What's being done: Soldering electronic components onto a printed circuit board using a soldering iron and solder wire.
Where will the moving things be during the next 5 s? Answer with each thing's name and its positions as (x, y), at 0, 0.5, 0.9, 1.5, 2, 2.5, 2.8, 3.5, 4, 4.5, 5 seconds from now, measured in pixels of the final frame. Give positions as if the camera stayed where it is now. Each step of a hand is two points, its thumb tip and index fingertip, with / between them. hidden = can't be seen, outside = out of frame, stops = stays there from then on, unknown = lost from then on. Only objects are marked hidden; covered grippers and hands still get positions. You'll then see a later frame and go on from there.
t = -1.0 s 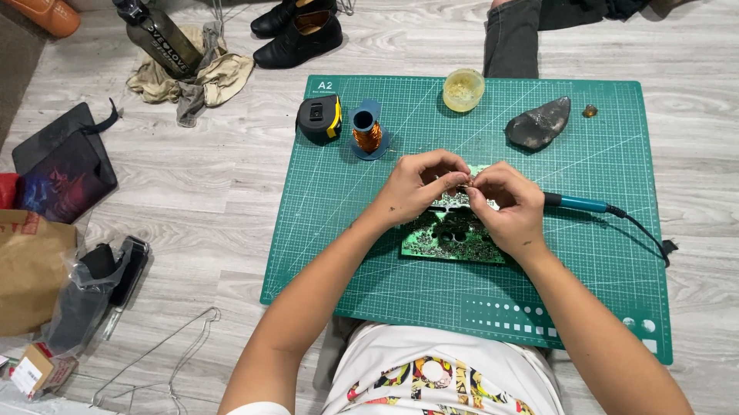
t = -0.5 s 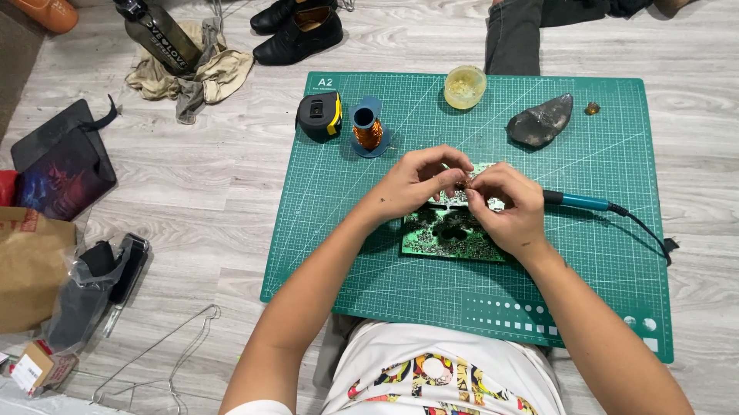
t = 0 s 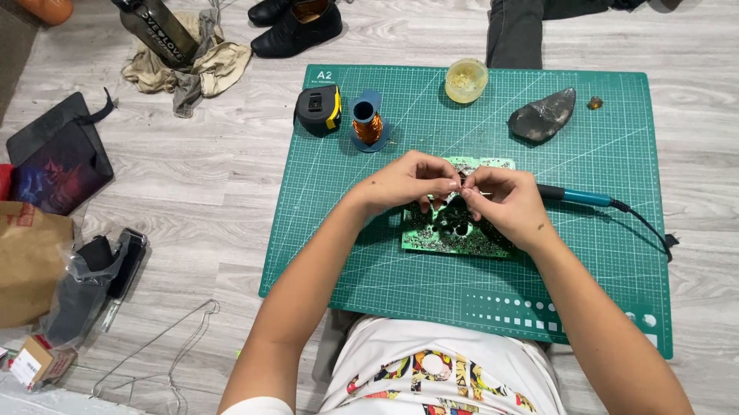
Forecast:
small coil of silver solder wire: (458, 189) (462, 191) (464, 189) (463, 187) (465, 188) (473, 179) (475, 178) (473, 182) (473, 178) stops
left hand: (455, 184)/(457, 193) (461, 185)/(461, 193) (463, 181)/(463, 190) (462, 172)/(467, 182) (466, 178)/(468, 181) (470, 171)/(476, 175) (470, 172)/(478, 172) (467, 174)/(477, 173) (466, 177)/(471, 169) (464, 168)/(467, 171) (458, 172)/(463, 174)
right hand: (465, 193)/(466, 194) (467, 190)/(466, 191) (468, 184)/(468, 185) (473, 180)/(475, 183) (473, 180)/(474, 185) (479, 176)/(477, 179) (478, 172)/(474, 178) (477, 174)/(480, 184) (476, 173)/(481, 180) (474, 173)/(475, 175) (475, 174)/(472, 175)

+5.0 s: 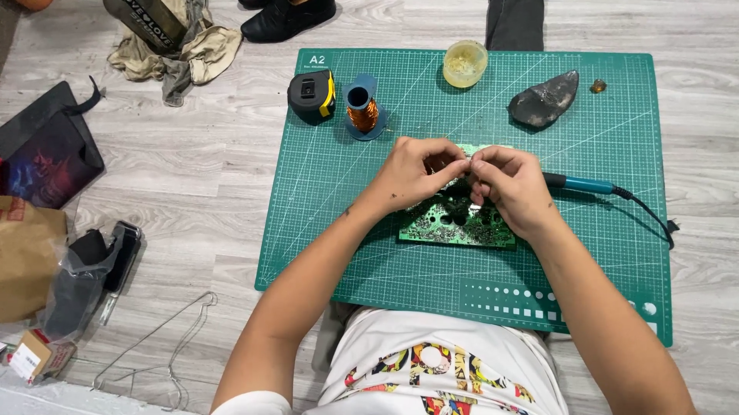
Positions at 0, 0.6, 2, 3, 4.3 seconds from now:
left hand: (458, 161)/(463, 163) (466, 166)/(469, 169) (468, 161)/(472, 149) (463, 155)/(465, 150) (464, 166)/(466, 166)

